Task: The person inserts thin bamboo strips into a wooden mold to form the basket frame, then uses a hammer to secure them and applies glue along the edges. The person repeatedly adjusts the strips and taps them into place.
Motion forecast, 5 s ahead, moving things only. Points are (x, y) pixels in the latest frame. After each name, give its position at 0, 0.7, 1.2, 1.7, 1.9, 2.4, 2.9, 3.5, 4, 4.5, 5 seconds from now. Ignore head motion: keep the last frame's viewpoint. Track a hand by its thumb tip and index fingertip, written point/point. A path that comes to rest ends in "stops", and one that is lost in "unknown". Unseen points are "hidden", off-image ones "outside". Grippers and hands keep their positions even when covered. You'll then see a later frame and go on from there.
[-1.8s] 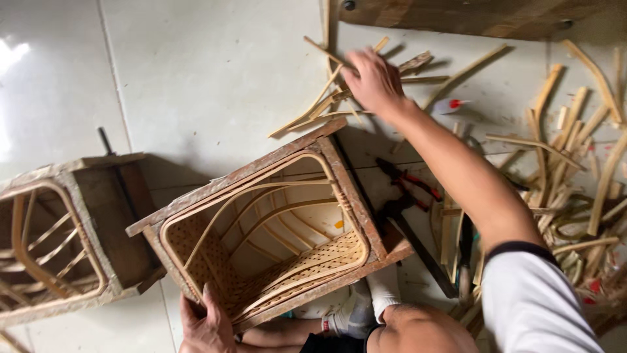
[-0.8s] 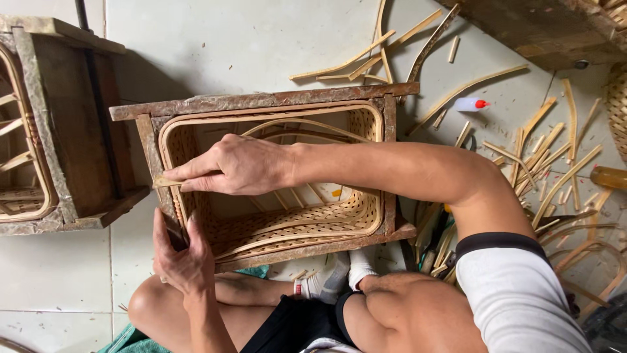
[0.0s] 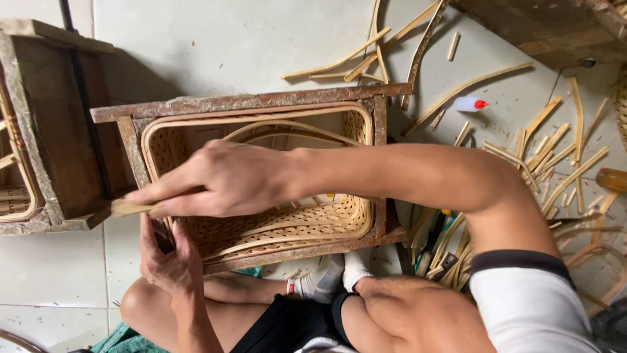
wooden mold with woven basket: (259, 180) (269, 174) (270, 176) (255, 186) (255, 183) (260, 189) (259, 185) (262, 191) (273, 200) (277, 200) (269, 196)
long bamboo strip: (147, 203) (168, 200) (186, 203) (282, 185) stops
pale bamboo strip: hidden hidden hidden hidden (395, 51) (467, 41) (416, 190) (358, 175) (349, 178) (343, 178) (341, 178)
left hand: (176, 222)/(143, 212) (175, 220)/(138, 209) (171, 222)/(162, 199) (176, 226)/(123, 217) (171, 229)/(133, 211) (276, 258)/(250, 225) (307, 261)/(305, 232) (311, 267)/(309, 243) (296, 167)/(286, 138) (311, 152)/(285, 96) (300, 127)/(282, 85)
right hand: (150, 220)/(123, 210) (180, 203)/(163, 198) (192, 204)/(182, 201) (266, 107)/(265, 92) (371, 39)/(367, 16) (490, 52)/(488, 52) (418, 152)/(404, 142) (347, 145)/(347, 121) (324, 148)/(325, 122) (318, 147)/(317, 123) (317, 147)/(317, 122)

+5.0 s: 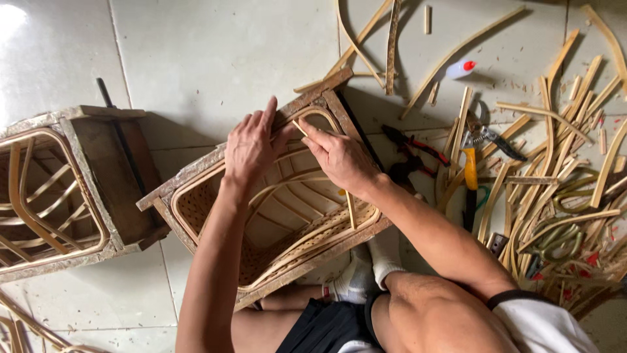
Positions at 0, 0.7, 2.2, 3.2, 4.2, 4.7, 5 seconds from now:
pale bamboo strip: (335, 167) (339, 179) (330, 167) stops
tan bamboo strip: (392, 47) (392, 47) (309, 177) (311, 193) (302, 185) stops
golden bamboo strip: (361, 39) (361, 39) (361, 39) (361, 39) (361, 39) (333, 90) (315, 124)
left hand: (291, 131)/(267, 99) (284, 135)/(285, 107) (315, 272)/(310, 243) (255, 160)/(264, 134) (246, 172)/(206, 135) (299, 285)/(283, 249) (303, 281)/(287, 250)
right hand: (306, 144)/(301, 122) (317, 137)/(314, 119) (286, 162)/(277, 140) (275, 171)/(269, 152) (375, 17)/(392, 37) unknown

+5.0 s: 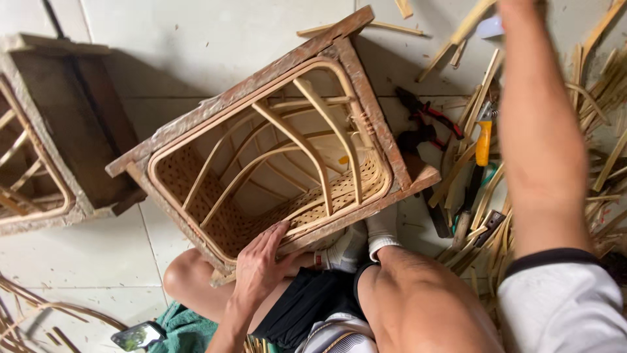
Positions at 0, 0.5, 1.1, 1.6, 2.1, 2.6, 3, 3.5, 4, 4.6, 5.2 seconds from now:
wooden mold with woven basket: (270, 161) (276, 151) (280, 148) (282, 149) (276, 166) (269, 164) (267, 167) (273, 154) (288, 140) stops
golden bamboo strip: (330, 76) (292, 146) (287, 156) (287, 158) (285, 172) (277, 177) (285, 158) stops
thin pale bamboo strip: (377, 24) (377, 24) (377, 24) (377, 24) (377, 24) (377, 24) (381, 31) (559, 44) (262, 156) (273, 166) (269, 169)
left hand: (298, 252)/(283, 221) (298, 243)/(285, 213) (301, 245)/(289, 220) (298, 244)/(289, 215) (214, 131)/(226, 108) (211, 132)/(225, 115) (272, 252)/(259, 224) (278, 252)/(270, 231) (288, 254)/(273, 233) (289, 256)/(277, 238) (196, 145)/(187, 123)

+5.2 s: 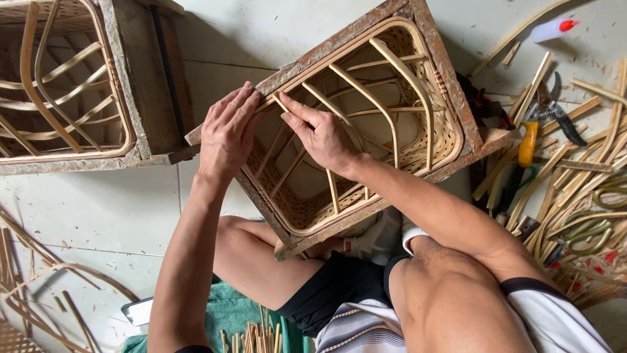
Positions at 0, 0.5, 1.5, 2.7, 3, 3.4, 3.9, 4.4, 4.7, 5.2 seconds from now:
wooden mold with woven basket: (341, 126) (343, 125) (333, 137) (337, 127) (338, 122) (335, 128) (333, 125) (320, 133) (320, 133) (333, 134)
dark metal hammer: hidden hidden (475, 190) (445, 213) (404, 211) (449, 179) (364, 228) (272, 186) (334, 58) (299, 66)
left hand: (256, 113)/(255, 87) (248, 122)/(274, 99) (317, 242)/(328, 224) (305, 230)/(284, 213) (283, 219)/(265, 198) (276, 219)/(268, 202) (252, 225)/(265, 201) (244, 223)/(253, 206) (207, 84)/(207, 84) (241, 45)/(244, 83)
right hand: (287, 119)/(281, 96) (282, 126)/(275, 106) (466, 208)/(487, 193) (461, 223)/(460, 200) (421, 220)/(409, 192) (466, 195)/(463, 171) (386, 232)/(366, 204) (297, 194)/(280, 168) (350, 87)/(334, 55) (328, 87)/(312, 58)

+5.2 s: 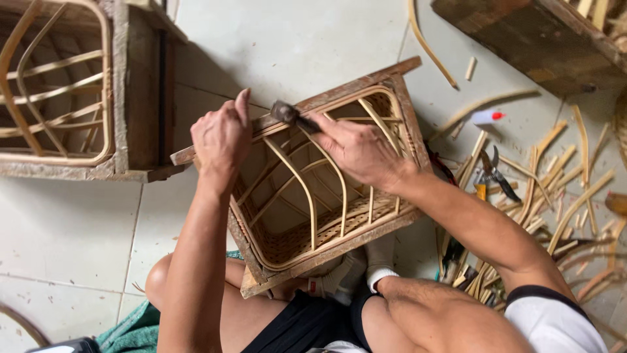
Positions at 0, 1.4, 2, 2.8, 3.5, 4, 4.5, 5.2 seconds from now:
dark metal hammer: (294, 118) (391, 100) (413, 164) (427, 189) (393, 250) (297, 114) (227, 142) (458, 185)
left hand: (244, 91)/(237, 122) (282, 83)/(274, 125) (289, 151)/(284, 136) (298, 270)/(289, 252) (242, 252)/(220, 235) (252, 240)/(234, 219) (266, 229)/(215, 211) (249, 234)/(209, 207)
right hand: (319, 139)/(308, 113) (403, 119)/(398, 122) (426, 186)/(420, 177) (435, 215)/(436, 203) (406, 258)/(398, 233) (318, 134)/(305, 108) (251, 162)/(242, 134) (443, 206)/(449, 200)

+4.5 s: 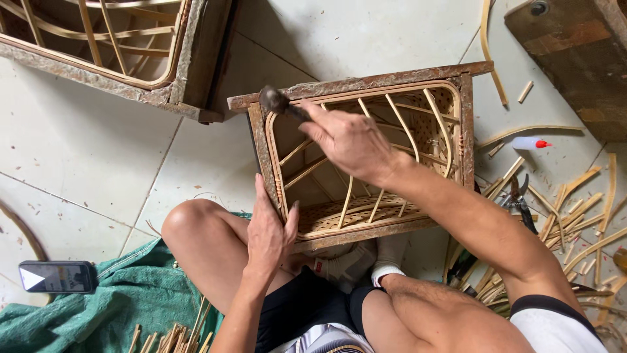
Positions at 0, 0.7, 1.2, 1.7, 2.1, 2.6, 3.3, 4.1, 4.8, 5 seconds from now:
wooden mold with woven basket: (364, 159) (351, 161) (362, 125) (356, 116) (375, 105) (370, 105) (366, 105) (371, 132) (363, 142) (369, 142)
long bamboo strip: (321, 162) (321, 162) (360, 109) (350, 95) (391, 98) (393, 107) (382, 121) (391, 133) stops
pale bamboo strip: (447, 137) (447, 137) (442, 156) (415, 155) (412, 173) (371, 183) (361, 195) (376, 211) stops
tan bamboo strip: (412, 143) (412, 143) (413, 144) (391, 139) (401, 147) (372, 153) (364, 165) (375, 184) stops
golden bamboo strip: (379, 196) (379, 196) (411, 132) (386, 126) (395, 123) (380, 123) (369, 133) (374, 152) stops
thin pale bamboo strip: (350, 184) (350, 184) (375, 117) (359, 105) (378, 90) (385, 83) (377, 95) (376, 114) (364, 112) (369, 111)
dark metal hammer: (286, 107) (512, 212) (520, 86) (502, 101) (516, 158) (469, 224) (420, 248) (423, 257) stops
red-handled pliers: (465, 188) (465, 188) (465, 188) (465, 188) (465, 188) (465, 188) (465, 188) (458, 184) (379, 78) (355, 67)
left hand: (295, 204)/(253, 173) (273, 206)/(243, 170) (274, 113)/(257, 78) (326, 174)/(278, 152) (327, 143)/(292, 109) (305, 170)/(295, 145) (335, 225)/(332, 204) (322, 219)/(315, 203) (311, 67)/(280, 27) (314, 71)/(282, 32)
right hand: (306, 133)/(302, 103) (476, 224)/(483, 220) (490, 106)/(491, 118) (478, 116)/(479, 123) (490, 171)/(490, 175) (451, 238)/(449, 231) (409, 261)/(418, 253) (448, 205)/(471, 177) (403, 118)/(391, 108) (383, 98)/(371, 94)

